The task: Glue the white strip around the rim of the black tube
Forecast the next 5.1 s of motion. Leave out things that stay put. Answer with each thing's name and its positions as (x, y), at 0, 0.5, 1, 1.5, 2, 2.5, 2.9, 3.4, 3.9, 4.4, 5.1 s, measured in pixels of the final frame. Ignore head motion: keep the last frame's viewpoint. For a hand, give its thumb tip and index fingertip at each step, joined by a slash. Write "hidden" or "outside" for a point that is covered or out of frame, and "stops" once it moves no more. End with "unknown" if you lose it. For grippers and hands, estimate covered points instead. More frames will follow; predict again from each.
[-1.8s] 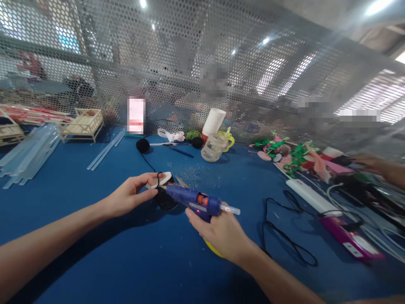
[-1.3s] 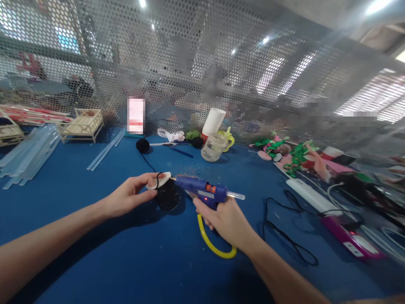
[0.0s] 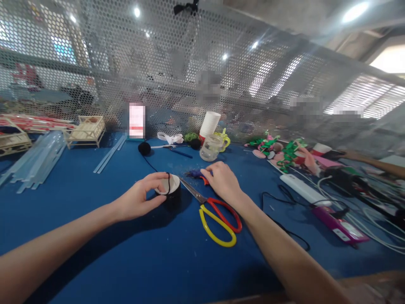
black yarn-wrapped tube with white rim: (170, 191) (170, 193) (173, 205) (175, 211) (174, 208) (170, 212) (168, 212) (170, 208) (171, 200) (171, 200) (176, 192)
black yarn strand: (153, 166) (163, 164) (167, 168) (169, 170) (167, 174) (165, 174) (166, 174) (154, 167) stops
left hand: (164, 197)/(161, 198) (166, 195)/(162, 197) (169, 192)/(162, 198) (167, 194)/(167, 199) (166, 194)/(166, 196) (175, 203)/(177, 203) (173, 203)/(174, 205) (174, 196)/(167, 202) (170, 190)/(164, 195) stops
right hand: (200, 171)/(203, 179) (171, 175)/(171, 183) (187, 182)/(189, 186) (187, 186)/(191, 191) (187, 193)/(193, 195) (182, 195)/(186, 198) (182, 197)/(187, 201) (188, 192)/(184, 189) (194, 187)/(187, 185) (192, 188)/(185, 189) (213, 186)/(210, 183)

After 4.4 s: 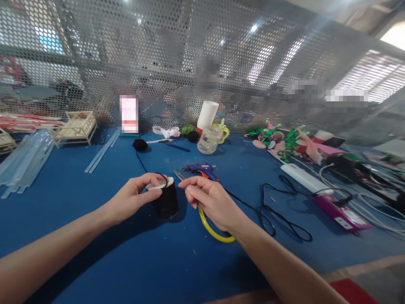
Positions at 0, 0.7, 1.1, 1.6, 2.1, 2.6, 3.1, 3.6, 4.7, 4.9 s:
black yarn-wrapped tube with white rim: (166, 199) (170, 191) (168, 190) (166, 186) stops
blue hot glue gun: (204, 170) (204, 170) (206, 154) (200, 183) (199, 184) (197, 186) (200, 184) (202, 179) (202, 175) (201, 175)
left hand: (164, 189)/(159, 194) (163, 189)/(158, 192) (162, 188)/(156, 191) (159, 181)/(153, 187) stops
right hand: (187, 186)/(180, 187) (211, 180)/(208, 178) (202, 169)/(202, 167) (193, 192)/(193, 199) (193, 192)/(188, 196) (201, 195)/(189, 195) (195, 198)/(187, 197) (193, 190)/(198, 198) (194, 185)/(199, 194) (194, 186)/(199, 195)

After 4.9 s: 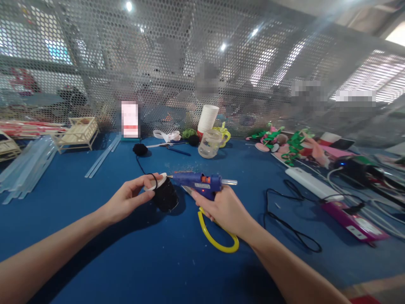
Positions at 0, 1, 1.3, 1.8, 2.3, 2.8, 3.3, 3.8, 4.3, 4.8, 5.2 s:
black yarn-wrapped tube with white rim: (165, 193) (165, 194) (165, 194) (165, 194) (165, 195) (164, 194) (165, 193) (165, 193) (164, 196) (162, 199) (163, 202)
blue hot glue gun: (200, 182) (200, 184) (200, 184) (201, 185) (199, 191) (200, 189) (200, 180) (198, 179) (209, 166) (204, 176) (204, 176)
black yarn strand: (142, 170) (142, 170) (142, 170) (142, 170) (142, 170) (142, 170) (142, 170) (142, 170) (142, 170) (142, 170) (158, 162)
left hand: (158, 190)/(151, 194) (157, 192)/(152, 195) (157, 193)/(152, 194) (158, 192)/(152, 194) (159, 191)/(153, 196) (159, 192)/(153, 195) (157, 191)/(150, 194) (158, 191)/(150, 195) (156, 194)/(150, 198) (158, 203)/(154, 209) (157, 200)/(155, 205)
right hand: (193, 193)/(199, 202) (193, 193)/(198, 204) (193, 194)/(197, 204) (193, 195)/(200, 207) (191, 202)/(198, 211) (191, 201)/(197, 209) (193, 191)/(196, 199) (191, 188)/(197, 198) (204, 171)/(205, 176) (179, 172)/(178, 180) (167, 176)/(166, 183)

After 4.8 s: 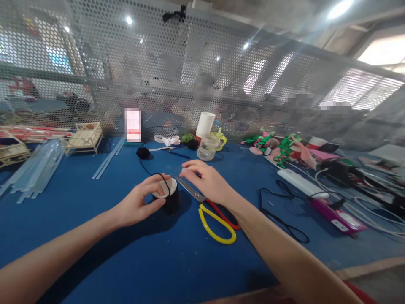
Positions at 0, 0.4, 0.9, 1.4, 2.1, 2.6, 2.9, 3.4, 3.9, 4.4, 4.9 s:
black yarn-wrapped tube with white rim: (168, 195) (169, 197) (175, 208) (175, 212) (170, 215) (171, 211) (172, 212) (170, 215) (171, 210) (170, 197) (172, 200)
black yarn strand: (148, 172) (162, 163) (170, 167) (169, 171) (165, 174) (166, 175) (167, 173) (165, 176) (160, 171) stops
left hand: (164, 198)/(161, 203) (164, 196)/(161, 200) (168, 196)/(163, 202) (168, 198)/(166, 203) (174, 205)/(171, 205) (173, 201)/(168, 204) (172, 203)/(167, 203) (174, 204)/(170, 206) (171, 198)/(165, 201) (166, 191)/(160, 196) (168, 194)/(162, 199)
right hand: (182, 172)/(182, 179) (172, 175)/(171, 181) (187, 182)/(185, 183) (185, 189)/(193, 194) (178, 193)/(185, 198) (182, 192)/(186, 197) (181, 194)/(186, 199) (177, 197)/(182, 204) (192, 180)/(188, 179) (200, 174)/(196, 172) (198, 178)/(193, 176)

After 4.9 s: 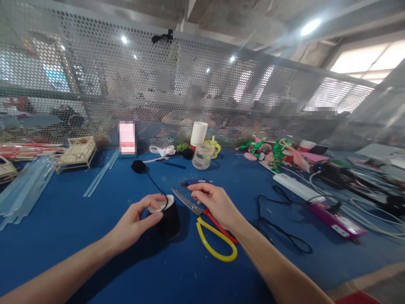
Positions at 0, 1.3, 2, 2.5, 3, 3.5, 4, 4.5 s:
black yarn strand: (156, 185) (156, 185) (156, 185) (156, 185) (147, 186) (151, 198) (150, 189) (145, 184)
left hand: (164, 212)/(158, 216) (159, 208)/(158, 198) (152, 192)/(150, 195) (151, 193)/(150, 195) (168, 215)/(164, 210) (151, 195)/(151, 198) (163, 216)/(156, 219) (164, 212)/(156, 216)
right hand: (195, 191)/(189, 189) (169, 229)/(166, 204) stops

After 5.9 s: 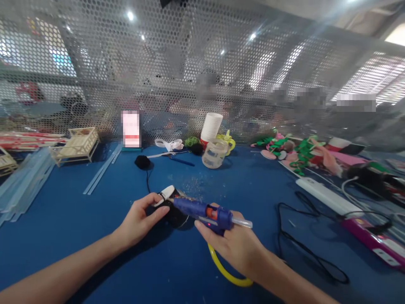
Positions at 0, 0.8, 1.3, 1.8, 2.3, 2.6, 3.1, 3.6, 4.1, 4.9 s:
blue hot glue gun: (207, 214) (209, 212) (211, 206) (211, 208) (210, 209) (206, 217) (207, 211) (211, 202) stops
right hand: (197, 221)/(196, 221) (200, 220)/(201, 222) (202, 216)/(209, 227) (201, 215)/(207, 227) (200, 221)/(206, 229) (197, 223)/(197, 224) (197, 221)/(200, 227) (201, 210)/(204, 221) stops

